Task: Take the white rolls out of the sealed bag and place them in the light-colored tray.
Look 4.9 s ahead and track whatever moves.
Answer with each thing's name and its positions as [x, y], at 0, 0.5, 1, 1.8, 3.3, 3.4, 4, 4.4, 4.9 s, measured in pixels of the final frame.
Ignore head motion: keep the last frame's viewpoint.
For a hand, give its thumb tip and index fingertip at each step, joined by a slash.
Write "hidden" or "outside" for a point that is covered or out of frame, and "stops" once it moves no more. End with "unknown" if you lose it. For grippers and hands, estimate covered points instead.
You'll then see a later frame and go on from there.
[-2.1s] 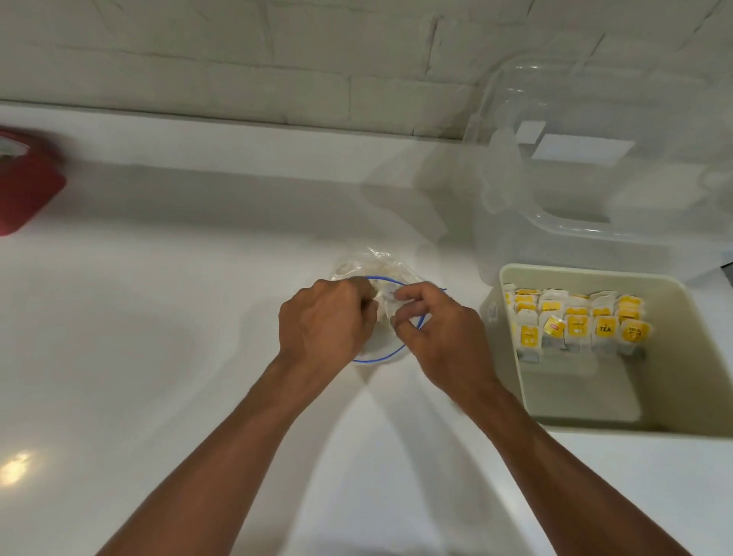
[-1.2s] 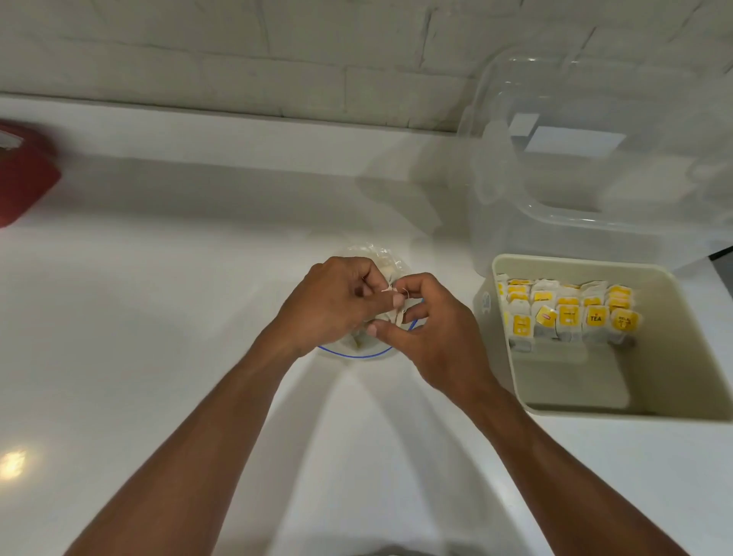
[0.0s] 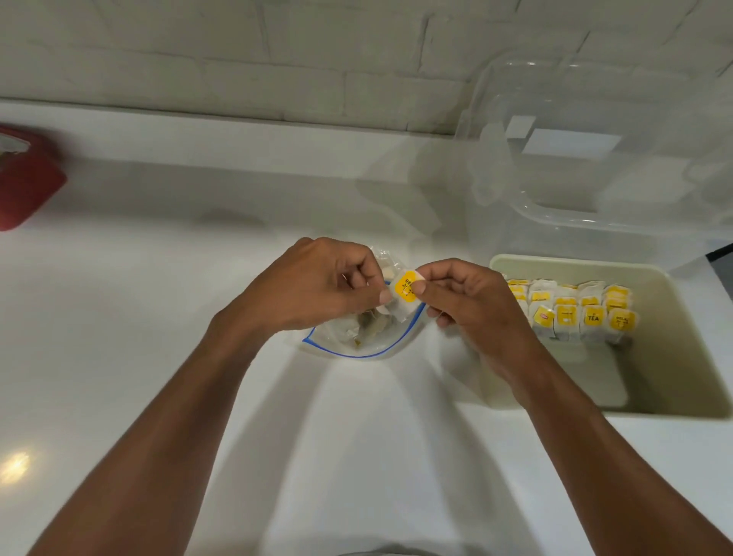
white tea bag with green tag: [384, 298] [376, 286] [483, 293] [574, 344] [543, 333] stops
white tea bag with yellow tag: [407, 291] [428, 297] [517, 305] [598, 350] [574, 332] [578, 331] [572, 331] stops
left hand: [391, 296]/[380, 295] [374, 289]/[383, 267] [473, 284]/[510, 255] [581, 329]/[583, 325] [550, 340]/[526, 308] [555, 335]/[528, 308] [568, 336]/[525, 333] [395, 330]/[381, 325] [374, 316]/[363, 318]
right hand: [413, 286]/[413, 282] [434, 293]/[433, 290] [525, 297]/[522, 292] [608, 351]/[612, 346] [578, 342]/[587, 330] [583, 335]/[595, 329] [574, 333]/[582, 334] [452, 340]/[456, 338] [378, 300]/[386, 286]

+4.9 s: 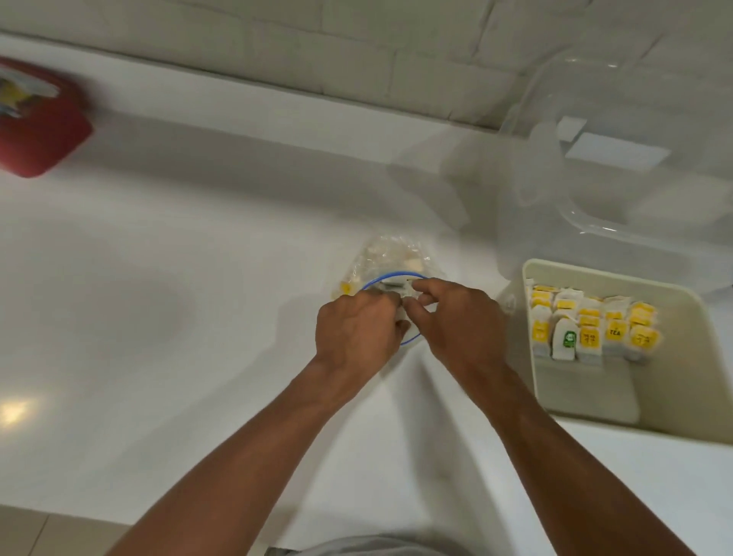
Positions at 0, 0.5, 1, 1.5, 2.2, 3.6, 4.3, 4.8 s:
white tea bag with dangling yellow tag: hidden [397, 296] [403, 301] [404, 300] [443, 320] [635, 362] [615, 351] [614, 348]
plain white tea bag: hidden [422, 288] [430, 290] [430, 295] [475, 312] [653, 360] [647, 359] [639, 356]
left hand: [401, 307]/[389, 307] [391, 299]/[388, 293] [396, 290]/[404, 287] [393, 308]/[414, 307] [446, 298]/[447, 300] [639, 356]/[647, 353] [616, 329]/[617, 324] [596, 390]/[566, 347]
right hand: [408, 292]/[415, 278] [432, 281]/[429, 285] [445, 285]/[439, 273] [443, 291]/[440, 286] [492, 309]/[489, 306] [669, 373]/[678, 369] [695, 359]/[687, 353] [677, 354]/[675, 331]

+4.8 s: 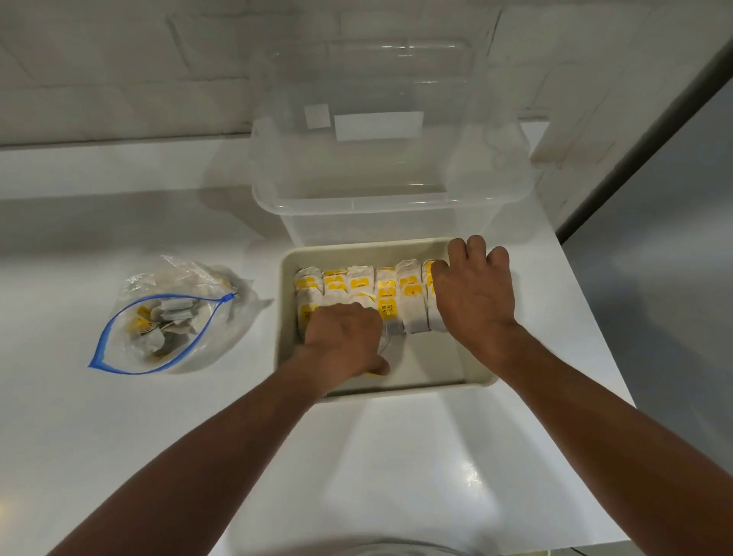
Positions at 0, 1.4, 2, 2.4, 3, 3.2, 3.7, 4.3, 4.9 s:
white tea bag with yellow tag: hidden hidden hidden hidden hidden hidden hidden [128, 312] [123, 282]
white tea bag with yellow tag: hidden hidden hidden hidden hidden hidden hidden [147, 325] [151, 276]
left hand: [390, 359]/[366, 324] [393, 334]/[429, 330] [285, 326]/[294, 316] [175, 336]/[186, 321] [131, 351]/[134, 367] [136, 340]/[130, 345] [138, 330]/[144, 322] [128, 314]/[144, 302] [143, 291]/[135, 287]
right hand: [461, 303]/[457, 282] [434, 279]/[444, 277] [303, 319]/[311, 314] [192, 341]/[198, 328] [167, 337]/[177, 317] [160, 313]/[159, 293] [168, 301]/[188, 292] [150, 335]/[140, 318] [150, 281]/[141, 297]

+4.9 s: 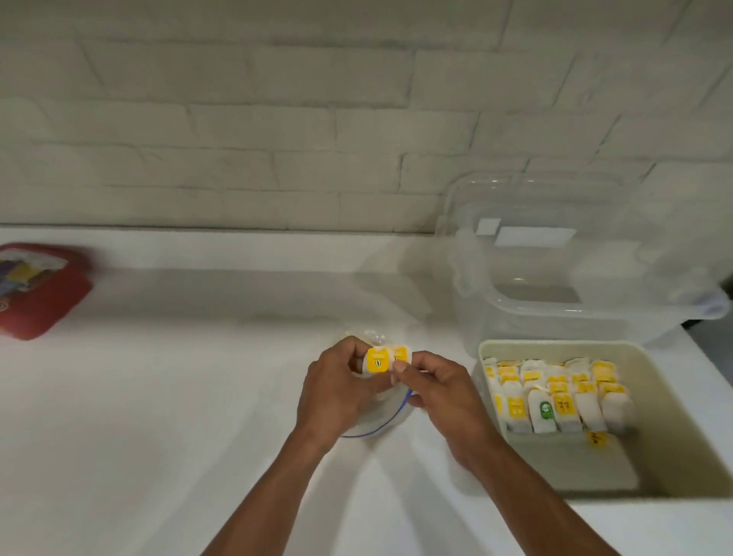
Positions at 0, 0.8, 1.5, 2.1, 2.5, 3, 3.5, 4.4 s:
white tea bag with yellow tag: [378, 361] [419, 349] [562, 414] [532, 448] [514, 440] [507, 432] [513, 432] hidden
white tea bag with yellow tag: [401, 358] [449, 357] [599, 419] [556, 453] [531, 437] [525, 430] [529, 431] hidden
left hand: [406, 371]/[379, 365] [421, 344]/[420, 348] [554, 405]/[556, 398] [520, 428]/[517, 424] [507, 393]/[496, 393] [501, 383]/[495, 383] [500, 384]/[499, 386] [535, 412]/[514, 414]
right hand: [397, 362]/[393, 376] [447, 354]/[448, 346] [596, 406]/[596, 402] [560, 453]/[565, 447] [540, 422]/[526, 409] [531, 408]/[520, 397] [528, 404]/[522, 391] [538, 407]/[530, 404]

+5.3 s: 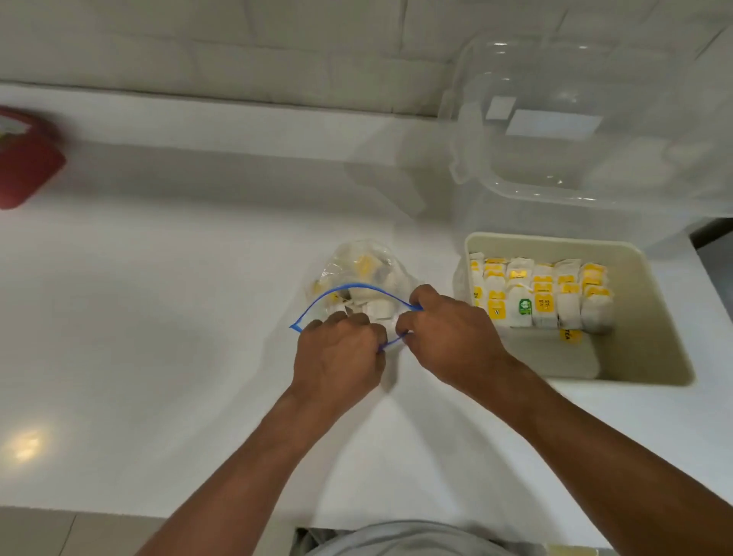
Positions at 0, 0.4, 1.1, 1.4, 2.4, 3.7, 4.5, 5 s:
clear zip bag with blue seal: [361, 295] [368, 328] [381, 320] [384, 308] stops
white tea bag with yellow tag: hidden hidden hidden hidden [378, 297] [412, 271] [547, 303] [554, 344]
plain white tea bag: hidden hidden hidden hidden [398, 307] [469, 296] [590, 310] [594, 346]
left hand: [377, 346]/[369, 349] [369, 348]/[380, 331] [379, 333]/[372, 322] [387, 320]/[366, 289] [373, 294]/[371, 295] [408, 268]/[412, 265] [538, 297]/[544, 294] [553, 328]/[551, 323]
right hand: [408, 328]/[403, 328] [413, 370]/[403, 346] [427, 311]/[397, 301] [420, 293]/[392, 277] [401, 301]/[402, 298] [464, 280]/[464, 276] [581, 300]/[592, 295] [590, 334]/[590, 329]

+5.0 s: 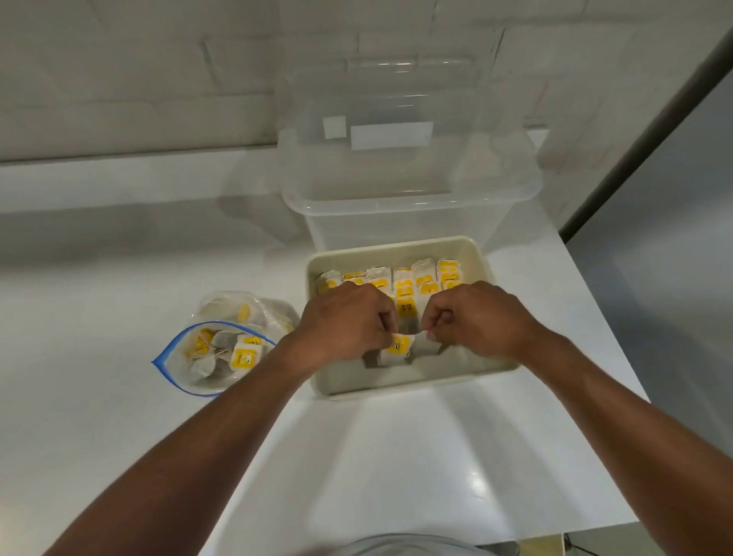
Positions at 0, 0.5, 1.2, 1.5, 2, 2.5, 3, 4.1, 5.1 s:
white tea bag with yellow tag: [395, 349] [384, 324] [387, 329] stops
plain white tea bag: [426, 344] [413, 327] stops
left hand: [390, 333]/[390, 328] [368, 307]/[373, 302] [383, 315]/[370, 296] [391, 330]/[377, 296] [387, 311]/[372, 293] [396, 306]/[376, 294] [293, 339]/[278, 328] [199, 354]/[212, 336] [218, 333]/[217, 338]
right hand: [429, 332]/[428, 327] [413, 305]/[411, 306] [410, 312]/[415, 294] [409, 331]/[419, 297] [408, 326]/[420, 294] [397, 311]/[413, 292] [332, 335]/[344, 323] [235, 347]/[218, 329] [244, 341]/[248, 335]

